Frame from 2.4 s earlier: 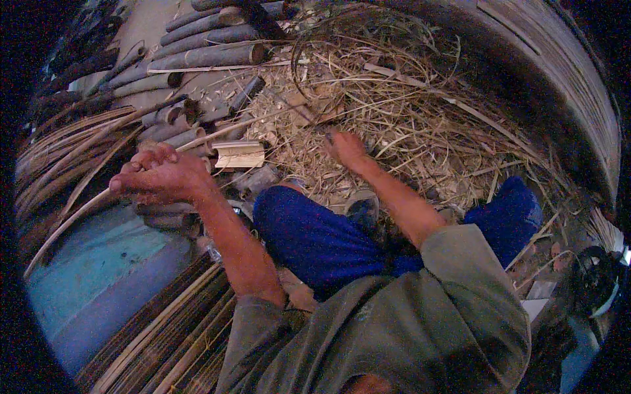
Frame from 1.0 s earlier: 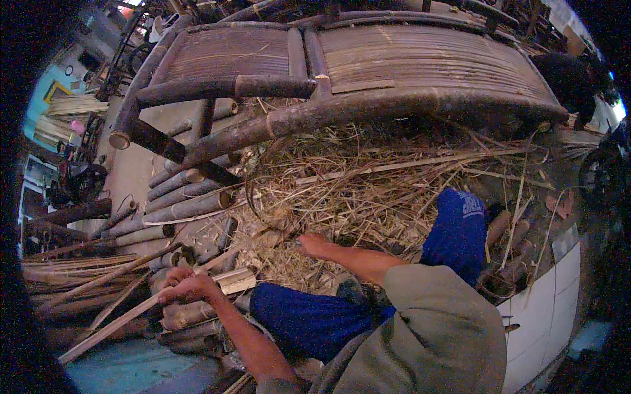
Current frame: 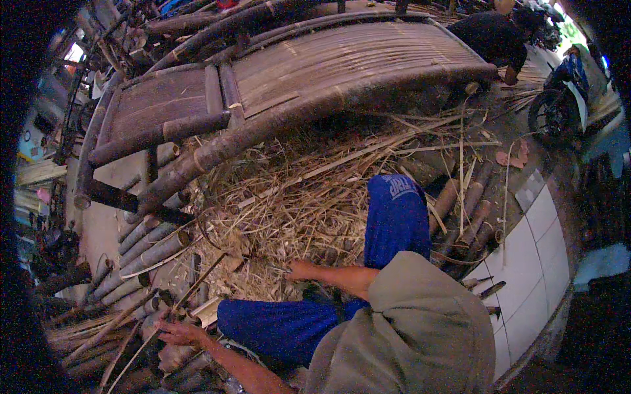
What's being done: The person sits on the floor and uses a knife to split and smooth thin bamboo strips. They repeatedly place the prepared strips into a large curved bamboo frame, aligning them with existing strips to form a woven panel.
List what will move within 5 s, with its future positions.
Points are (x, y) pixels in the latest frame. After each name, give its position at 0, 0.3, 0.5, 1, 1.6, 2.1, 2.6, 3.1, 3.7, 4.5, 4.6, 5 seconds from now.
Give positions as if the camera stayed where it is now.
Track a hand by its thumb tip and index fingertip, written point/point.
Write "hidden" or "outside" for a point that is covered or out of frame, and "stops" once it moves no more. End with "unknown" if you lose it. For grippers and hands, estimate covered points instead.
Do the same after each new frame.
long thin bamboo strip: (174, 309) (164, 336) (174, 331) (175, 338) (165, 290) (198, 149) (150, 242) (135, 354) (131, 349) (149, 363) (150, 364) (156, 362)
long steel knife with dark handle: (267, 262) (278, 263) (272, 263) (268, 265) (274, 272) (274, 272) (274, 272) (269, 276) (270, 279) (167, 347) (174, 338) (201, 305)
left hand: (156, 326)/(162, 316) (165, 324)/(161, 324) (174, 325)/(167, 327) (171, 334)/(168, 334) (125, 309)/(120, 301) (130, 218)/(112, 218) (95, 276)/(100, 253) (111, 384)/(112, 358) (107, 380)/(112, 357) outside/(140, 378) outside/(140, 380) outside/(143, 385)
right hand: (284, 276)/(291, 267) (288, 278)/(297, 272) (291, 277)/(299, 270) (289, 278)/(298, 271) (216, 264)/(223, 250) (266, 118)/(287, 108) (239, 209)/(258, 212) (281, 286)/(277, 272) (281, 287)/(287, 281) (219, 346)/(215, 334) (218, 344)/(215, 332) (229, 315)/(231, 305)

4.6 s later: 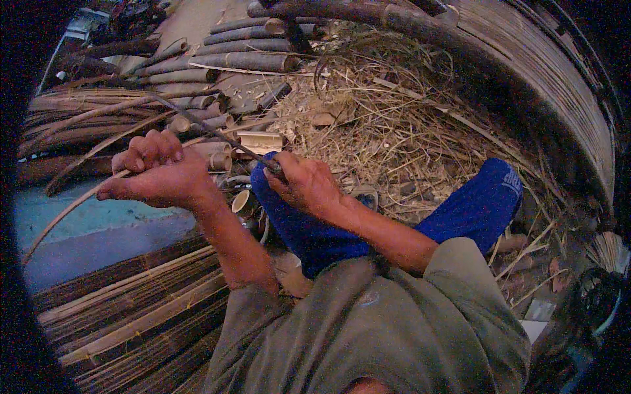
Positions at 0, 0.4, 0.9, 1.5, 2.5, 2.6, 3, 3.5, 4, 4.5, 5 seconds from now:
long thin bamboo strip: (173, 151) (180, 152) (171, 148) (169, 152) (180, 129) (178, 134) (176, 136) (177, 133) (183, 118) (202, 103) (333, 49)
long steel knife with dark handle: (227, 139) (281, 127) (302, 131) (337, 130) (269, 127) (266, 126) (256, 144) (333, 124) (352, 127) (350, 136) (415, 97)
left hand: (94, 200)/(138, 166) (96, 204)/(136, 173) (90, 198)/(127, 173) (95, 198)/(126, 173) (94, 165)/(134, 134) (96, 169)/(132, 141) (94, 170)/(128, 146) (95, 165)/(127, 142) (104, 136)/(135, 124) (133, 111)/(151, 112) (272, 43)/(292, 44)
right hand: (268, 179)/(277, 164) (297, 158)/(307, 151) (314, 150)/(324, 143) (345, 151)/(354, 149) (279, 155)/(289, 148) (281, 155)/(294, 151) (277, 163)/(291, 154) (335, 147)/(342, 141) (354, 155)/(361, 150) (353, 161)/(361, 154) (382, 58)/(368, 54)

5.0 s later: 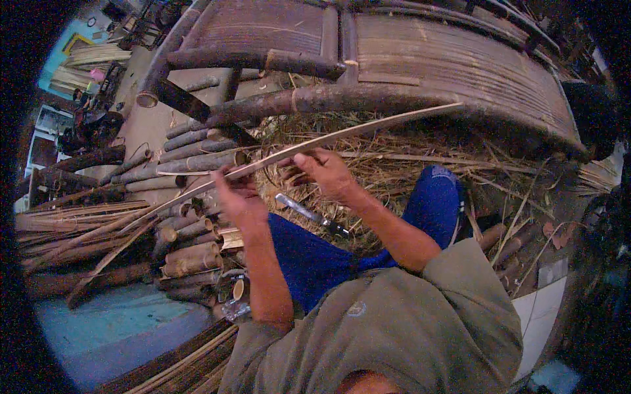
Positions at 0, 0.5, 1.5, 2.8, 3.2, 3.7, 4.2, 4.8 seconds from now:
long thin bamboo strip: (258, 165) (335, 146) (368, 157) (396, 131) (400, 105) (446, 77) (466, 54) (462, 18)
left hand: (213, 175)/(229, 169) (314, 164)/(332, 164) (352, 178)/(350, 163) (365, 147)/(357, 140) (351, 128)/(350, 117) (427, 76)/(425, 71) (455, 50)/(453, 46) (445, 17)/(445, 13)
right hand: (296, 161)/(288, 156) (346, 138)/(343, 144) (370, 165)/(367, 171) (430, 105)/(437, 108) (474, 85)/(489, 80) stops

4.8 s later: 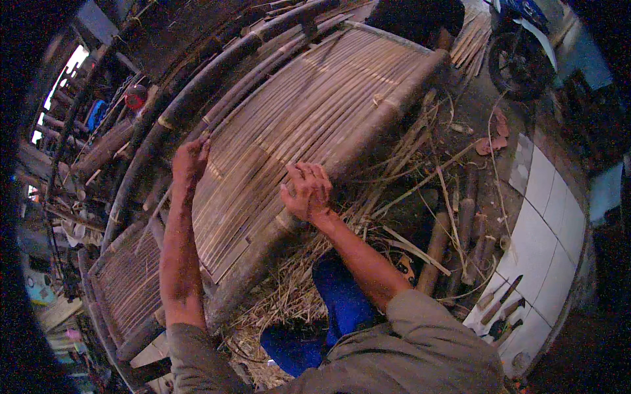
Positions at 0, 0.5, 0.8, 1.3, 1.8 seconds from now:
long thin bamboo strip: (222, 120) (250, 129) (245, 128) (227, 121) (229, 114)
left hand: (209, 143)/(208, 135) (243, 136)/(236, 134) (244, 137)/(238, 136) (226, 136)/(213, 130) (191, 162)/(178, 160)
right hand: (285, 185)/(291, 164) (291, 186)/(294, 163) (257, 118)/(251, 105) (241, 113)/(248, 101) (233, 112)/(241, 99)

